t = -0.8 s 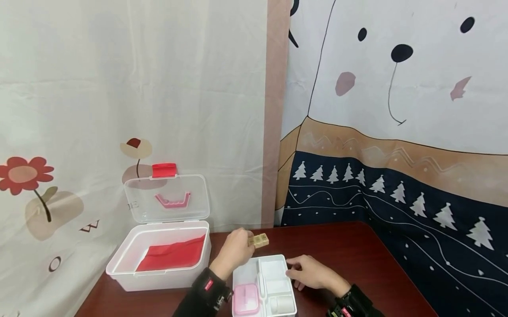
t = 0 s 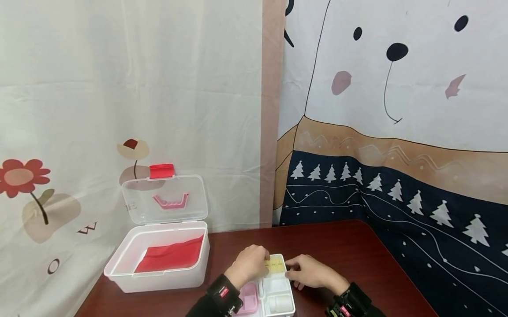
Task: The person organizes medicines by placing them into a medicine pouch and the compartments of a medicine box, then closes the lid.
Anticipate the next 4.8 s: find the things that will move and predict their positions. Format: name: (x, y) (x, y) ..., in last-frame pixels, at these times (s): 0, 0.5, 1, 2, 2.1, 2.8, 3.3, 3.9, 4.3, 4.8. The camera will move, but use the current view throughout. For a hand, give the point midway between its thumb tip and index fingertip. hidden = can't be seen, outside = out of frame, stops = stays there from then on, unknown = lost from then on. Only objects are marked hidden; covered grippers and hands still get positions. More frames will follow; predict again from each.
yellow pill blister pack: (275, 265) (274, 265) (273, 266) (273, 266) (273, 266) (262, 239) (213, 219) (175, 221) (171, 227) (168, 226)
white compartment tray: (262, 285) (262, 285) (262, 285) (261, 286) (261, 286) (246, 259) (193, 238) (154, 239) (151, 243) (148, 243)
left hand: (268, 268) (265, 265) (236, 270) (231, 285) (230, 287) (217, 255) (164, 232) (127, 234) (124, 238) (121, 238)
right hand: (286, 273) (285, 273) (287, 271) (286, 272) (287, 272) (274, 246) (222, 225) (178, 229) (175, 236) (171, 237)

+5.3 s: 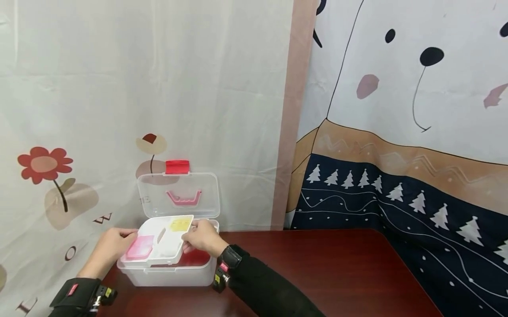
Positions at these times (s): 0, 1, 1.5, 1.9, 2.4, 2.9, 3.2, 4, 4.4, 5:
yellow pill blister pack: (180, 225) (178, 228) (178, 228) (181, 230) (208, 235) (257, 238) (279, 237) (279, 237) (279, 237) hidden
white compartment tray: (160, 240) (157, 242) (158, 242) (162, 246) (190, 251) (242, 254) (266, 254) stops
translucent medicine box with hinged lid and red latch: (171, 251) (171, 251) (171, 251) (175, 252) (205, 258) (259, 260) (281, 259) (285, 258) stops
left hand: (135, 234) (133, 237) (134, 232) (138, 233) (163, 237) (214, 238) (233, 236) (235, 229) (232, 231) (238, 235)
right hand: (183, 234) (181, 247) (215, 219) (223, 220) (247, 222) (297, 226) (318, 226) (321, 226) (324, 229) (325, 231)

